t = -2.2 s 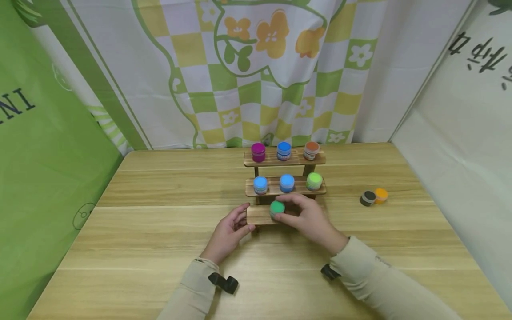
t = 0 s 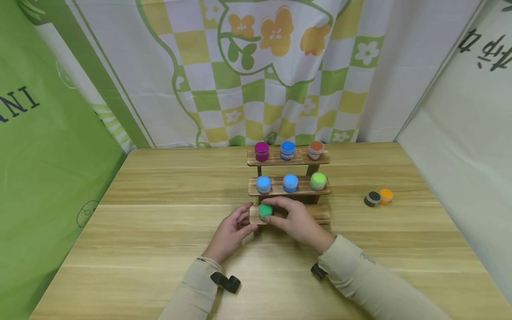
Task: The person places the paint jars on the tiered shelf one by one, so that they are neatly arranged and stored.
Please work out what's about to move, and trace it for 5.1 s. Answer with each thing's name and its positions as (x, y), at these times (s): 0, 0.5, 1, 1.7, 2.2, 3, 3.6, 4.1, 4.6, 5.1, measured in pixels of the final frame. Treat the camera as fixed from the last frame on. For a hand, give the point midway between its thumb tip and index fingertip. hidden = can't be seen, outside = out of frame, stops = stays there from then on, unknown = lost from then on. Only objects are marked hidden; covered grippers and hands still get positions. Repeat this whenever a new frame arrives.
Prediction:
right hand: (267, 209) (271, 209) (278, 211) (290, 216) (305, 213) (325, 204) (340, 195) (355, 188) (369, 185) (383, 184)

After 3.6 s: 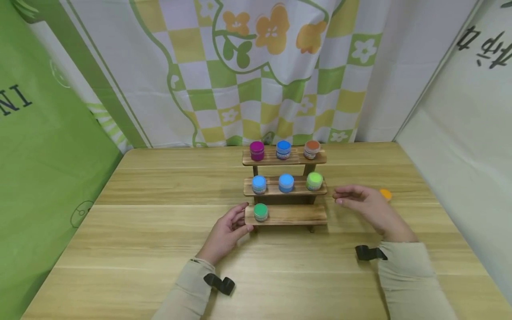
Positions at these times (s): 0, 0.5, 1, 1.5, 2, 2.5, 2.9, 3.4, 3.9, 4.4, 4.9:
bright orange paint jar: (386, 195) (386, 195) (386, 195) (386, 195) (386, 195) (386, 195) (384, 195) (387, 192) (390, 188) (388, 180) (379, 178)
right hand: (337, 195) (352, 188) (367, 185) (381, 184) (387, 186) (382, 192) (383, 192) (388, 189) (393, 183) (392, 176) (382, 174)

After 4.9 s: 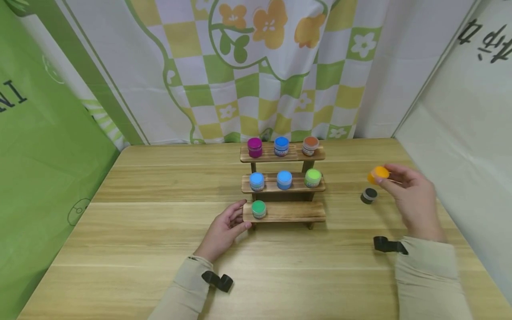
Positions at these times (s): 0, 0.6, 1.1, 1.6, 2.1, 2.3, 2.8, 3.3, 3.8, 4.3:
bright orange paint jar: (378, 175) (368, 175) (352, 179) (335, 186) (317, 195) (311, 197) (302, 200) (294, 205) (288, 208) (286, 208)
right hand: (381, 171) (369, 172) (354, 177) (338, 184) (319, 191) (314, 193) (305, 197) (297, 201) (290, 206) (289, 207)

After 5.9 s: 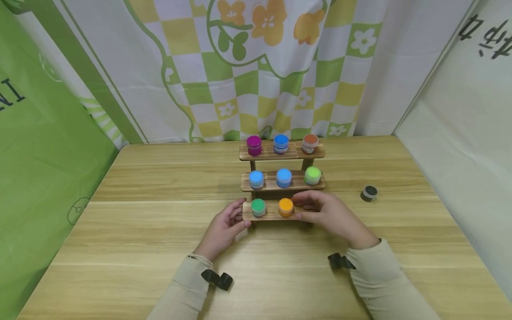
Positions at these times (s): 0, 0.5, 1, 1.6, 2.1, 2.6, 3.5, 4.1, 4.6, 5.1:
right hand: (297, 206) (306, 207) (315, 205) (330, 197) (342, 186) (357, 178) (369, 177) (369, 182) stops

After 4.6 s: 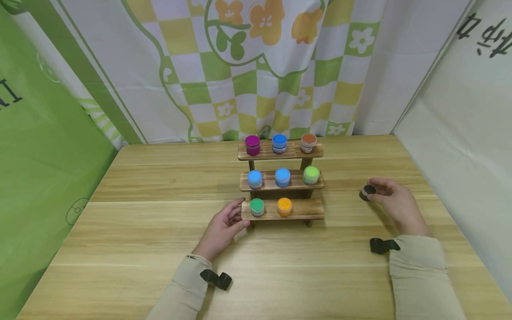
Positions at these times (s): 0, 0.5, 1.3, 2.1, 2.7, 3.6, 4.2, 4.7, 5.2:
black paint jar: (367, 193) (366, 192) (361, 191) (347, 194) (335, 198) (322, 202) (316, 204) stops
right hand: (369, 185) (368, 184) (362, 185) (349, 187) (338, 193) (325, 199) (317, 202) stops

